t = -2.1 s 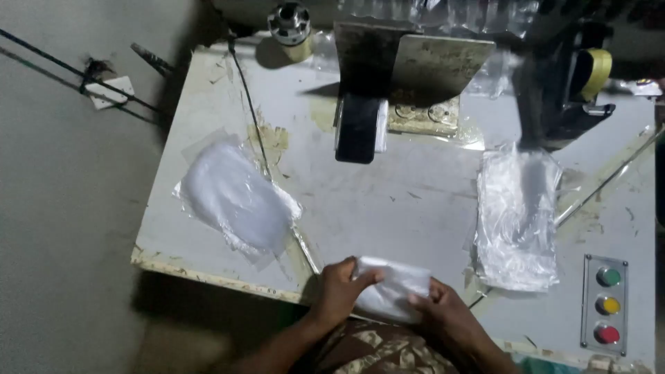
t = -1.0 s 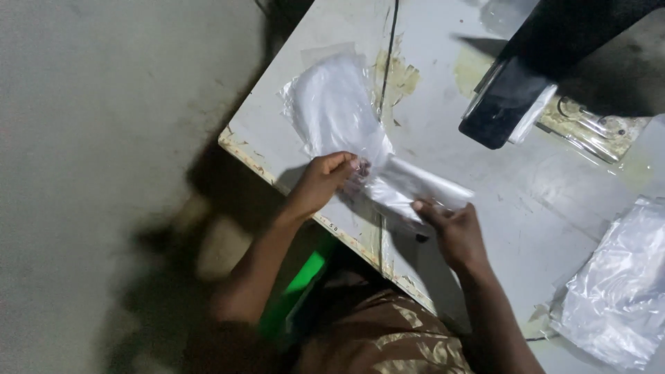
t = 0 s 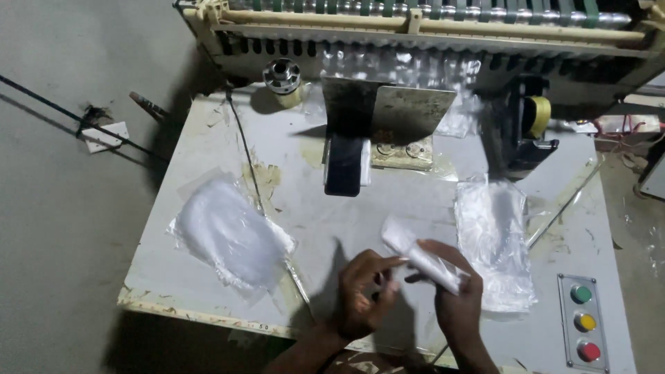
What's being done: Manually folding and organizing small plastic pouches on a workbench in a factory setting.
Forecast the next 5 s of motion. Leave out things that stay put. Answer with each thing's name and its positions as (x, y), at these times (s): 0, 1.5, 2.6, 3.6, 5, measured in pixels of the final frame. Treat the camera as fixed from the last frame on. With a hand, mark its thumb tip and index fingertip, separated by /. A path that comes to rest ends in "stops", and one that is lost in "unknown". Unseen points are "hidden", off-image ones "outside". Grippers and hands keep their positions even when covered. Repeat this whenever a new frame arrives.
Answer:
folded bundle of clear plastic pouches: (423, 257) (395, 270) (392, 323) (442, 256) (464, 312)
bundle of clear plastic pouches: (495, 241) (495, 241) (495, 241) (495, 241) (476, 225)
left hand: (394, 279)/(406, 259) (378, 282)/(379, 249) (385, 295)/(382, 291) (420, 268)/(432, 255) (494, 262)/(469, 236)
right hand: (429, 266)/(423, 246) (406, 277)/(413, 243) (395, 296)/(390, 290) (538, 172)/(535, 174) (475, 251)/(479, 237)

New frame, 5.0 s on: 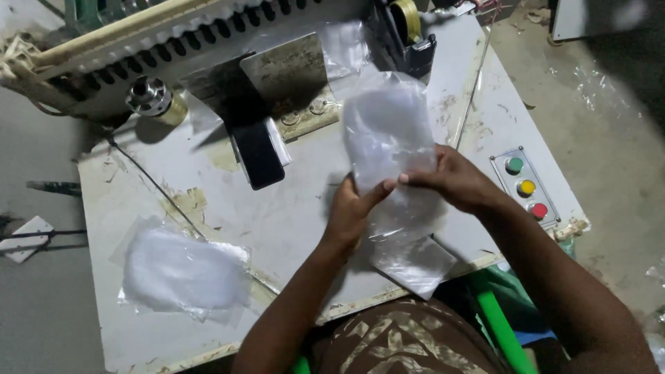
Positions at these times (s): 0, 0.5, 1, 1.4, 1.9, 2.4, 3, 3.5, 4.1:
bundle of clear plastic pouches: (393, 156) (372, 306) (378, 314) (362, 261) (376, 269) (276, 266) (342, 239) (325, 204) (356, 227)
left hand: (402, 189)/(383, 172) (348, 332)/(356, 343) (367, 322)/(361, 296) (330, 261)/(339, 251) (232, 277)/(214, 278) (217, 282)/(226, 276) (306, 252)/(299, 220) (338, 258)/(340, 234) (353, 242)/(328, 208)
right hand: (393, 184)/(394, 168) (398, 288)/(373, 317) (378, 283)/(363, 305) (366, 258)/(362, 253) (369, 289)/(362, 264) (270, 290)/(262, 272) (341, 242)/(330, 235) (354, 217)/(347, 210) (374, 196)/(368, 177)

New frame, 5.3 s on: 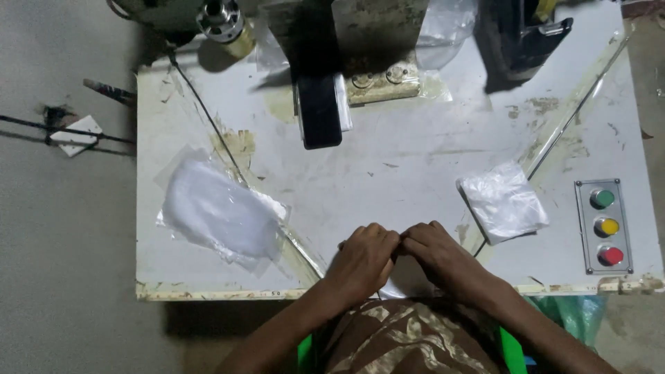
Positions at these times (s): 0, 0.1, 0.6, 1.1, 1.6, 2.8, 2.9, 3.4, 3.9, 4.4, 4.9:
folded bundle of clear plastic pouches: (503, 203) (503, 203) (503, 203) (503, 203) (503, 203) (503, 203) (503, 203) (503, 203) (507, 215) outside hidden
bundle of clear plastic pouches: (405, 276) (406, 276) (408, 236) (413, 268) (410, 278) (399, 193) (408, 190) (450, 202) (512, 207) outside hidden
left hand: (386, 254)/(391, 250) (388, 254)/(391, 254) (423, 285)/(435, 255) (404, 242)/(406, 232) (400, 252)/(396, 252) (388, 221)/(408, 200) (397, 215)/(417, 199) (451, 222)/(472, 214) (512, 205)/(485, 186) (530, 216)/(537, 204) (421, 167)/(424, 157)
right hand: (407, 250)/(400, 255) (412, 256)/(409, 260) (439, 171)/(434, 149) (414, 241)/(410, 232) (421, 254)/(420, 259) (543, 57)/(538, 66) (524, 96)/(518, 96) (463, 226)/(475, 222) (513, 217)/(536, 209) outside (554, 287)/(559, 281)

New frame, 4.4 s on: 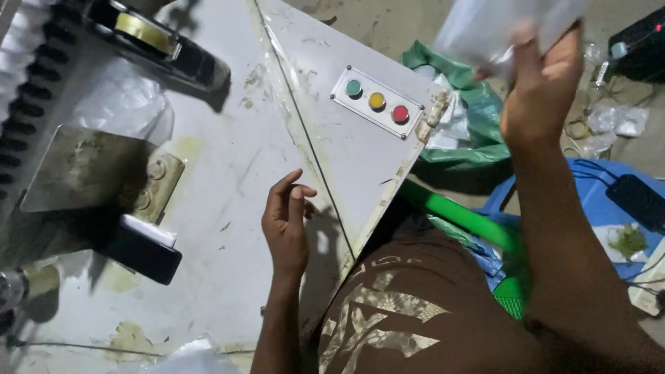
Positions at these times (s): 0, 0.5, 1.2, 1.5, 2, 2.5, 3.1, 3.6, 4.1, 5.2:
stack of clear plastic pouches: (120, 104) (120, 104) (120, 104) (120, 104) (120, 104) (120, 104) (120, 104) (120, 104) (120, 104) (159, 78)
left hand: (295, 190)/(297, 171) (223, 227)/(219, 217) (204, 223)/(211, 209) (197, 232)/(202, 219) (195, 233)/(202, 220) (202, 230)/(207, 215) (201, 229)/(204, 217) (201, 231)/(205, 217) (206, 237)/(204, 224) (228, 247)/(221, 235)
right hand: (458, 105)/(456, 98) (445, 144)/(444, 137) (165, 113)/(192, 111) (85, 69)/(127, 94) (129, 90)/(143, 104) (138, 92)/(137, 112) (149, 86)/(153, 100) (148, 85)/(142, 99) (158, 84)/(151, 101) (156, 92)/(158, 91)

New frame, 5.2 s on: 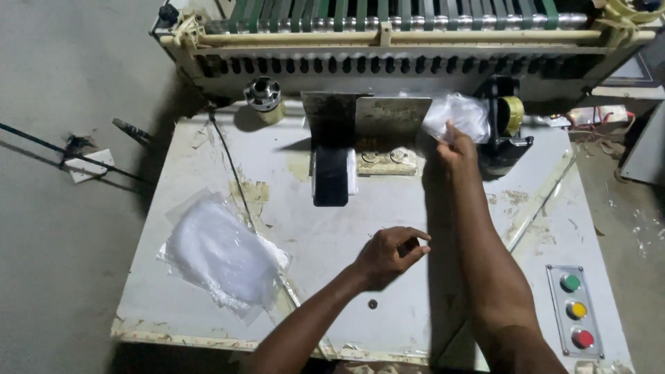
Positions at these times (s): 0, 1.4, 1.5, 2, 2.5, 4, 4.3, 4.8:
stack of clear plastic pouches: (455, 117) (372, 314) (382, 322) (365, 242) (407, 239) (391, 287) (403, 288) (359, 269)
left hand: (427, 249)/(429, 238) (341, 297)/(343, 289) (360, 305)/(358, 298) (352, 259)/(355, 260) (393, 263)/(387, 251) (372, 277)/(372, 254) (319, 273)/(309, 234) (257, 276)/(263, 275)
right hand: (445, 120)/(443, 120) (407, 303)/(405, 296) (417, 317)/(402, 304) (487, 220)/(503, 217) (410, 254)/(412, 249) (395, 298)/(390, 298) (392, 299)/(392, 277) (353, 285)/(358, 264)

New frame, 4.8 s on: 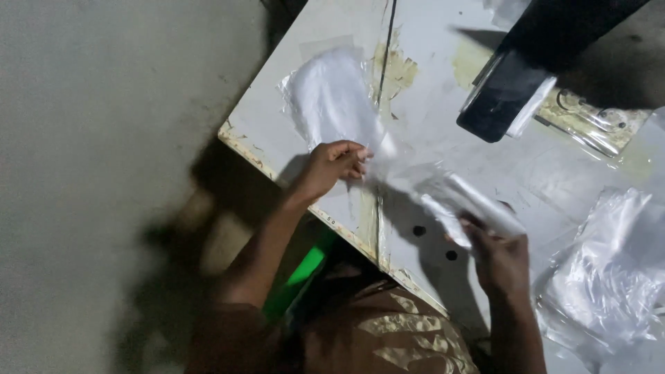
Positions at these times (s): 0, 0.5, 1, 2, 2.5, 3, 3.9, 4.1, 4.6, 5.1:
stack of clear plastic pouches: (470, 210) (477, 213) (520, 216) (486, 227) (476, 248) (468, 289) (516, 233) (531, 236) (537, 249) (548, 263)
left hand: (364, 153)/(368, 155) (410, 197)/(424, 195) (545, 229)/(540, 224) (465, 251)/(489, 214) (467, 256)/(476, 203) (467, 271)/(475, 259) (489, 255)/(523, 247) (503, 255)/(532, 250) (506, 269)/(538, 271) (526, 294)/(532, 288)
right hand: (456, 222)/(474, 205) (503, 238)/(499, 222) (517, 247)/(520, 231) (439, 256)/(477, 220) (481, 256)/(499, 232) (487, 280)/(490, 279) outside outside outside (624, 274)/(629, 259)

